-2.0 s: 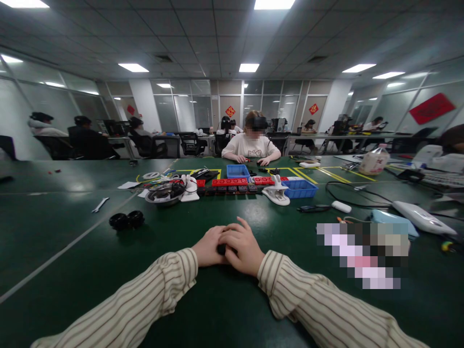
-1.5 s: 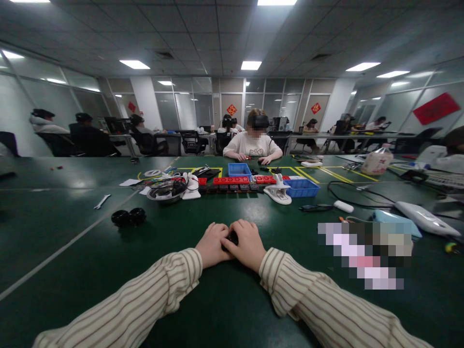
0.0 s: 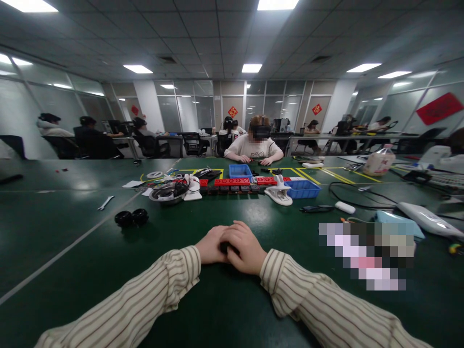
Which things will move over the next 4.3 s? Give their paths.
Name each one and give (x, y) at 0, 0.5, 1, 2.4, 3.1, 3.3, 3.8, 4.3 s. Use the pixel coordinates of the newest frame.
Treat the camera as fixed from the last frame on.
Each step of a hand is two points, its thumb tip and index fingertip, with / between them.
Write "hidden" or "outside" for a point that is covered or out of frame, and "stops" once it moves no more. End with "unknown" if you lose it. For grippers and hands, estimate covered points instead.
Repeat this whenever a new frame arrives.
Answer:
right hand: (230, 250)/(222, 246) (226, 242)/(229, 238) (230, 248)/(223, 243) (230, 241)/(228, 240) (225, 240)/(230, 232) (227, 240)/(230, 238) (230, 248)/(222, 238) (226, 242)/(229, 237)

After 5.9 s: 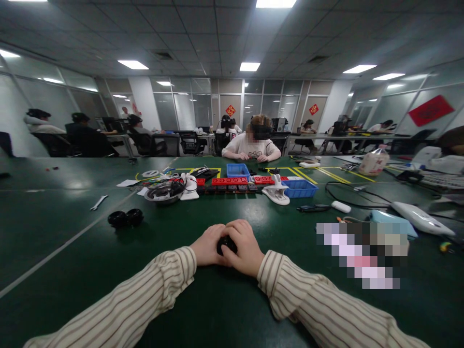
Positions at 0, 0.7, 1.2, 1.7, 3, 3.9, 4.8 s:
black round plastic housing: (223, 249) (218, 247) (225, 246) (224, 241) (101, 239) (108, 235) (108, 235)
black round plastic cap: (228, 243) (224, 241) (230, 239) (234, 224) (230, 230) (222, 235) (107, 264)
left hand: (230, 262)/(232, 235) (225, 258)/(228, 247) (231, 266)/(231, 232) (231, 253)/(229, 239) (110, 241)/(98, 230) (220, 249)/(225, 233) (122, 264)/(119, 250)
right hand: (224, 247)/(221, 239) (229, 249)/(222, 252) (220, 242)/(227, 231) (232, 227)/(227, 215) (230, 228)/(234, 221) (221, 248)/(220, 225) (227, 237)/(223, 235)

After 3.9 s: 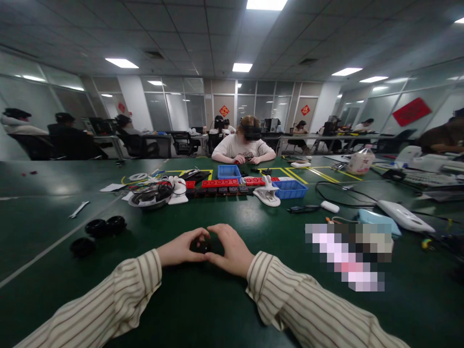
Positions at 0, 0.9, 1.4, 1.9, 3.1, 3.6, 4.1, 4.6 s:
black round plastic cap: (203, 245) (84, 278) (64, 240) (74, 243) hidden hidden hidden (75, 245)
black round capped plastic part: hidden hidden hidden hidden outside (461, 315) outside (243, 281)
left hand: (206, 257)/(212, 239) (98, 279)/(96, 263) (80, 241)/(70, 233) (88, 241)/(76, 238) (246, 259)/(241, 232) unknown
right hand: (206, 256)/(206, 232) (213, 244)/(209, 242) (215, 242)/(211, 241) (214, 243)/(210, 242) outside unknown

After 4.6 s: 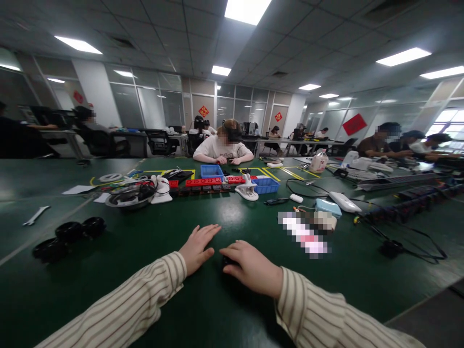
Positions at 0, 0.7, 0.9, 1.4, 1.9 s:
black round capped plastic part: (229, 261) (196, 241) (195, 239) (195, 246) (197, 245)
left hand: (216, 249)/(221, 229) (200, 248)/(196, 230) (200, 243)/(199, 235) (200, 247)/(199, 241) (200, 248)/(198, 240)
right hand: (223, 271)/(217, 254) (196, 233)/(194, 227) (196, 234)/(194, 228) (192, 244)/(194, 234) (195, 241)/(193, 234)

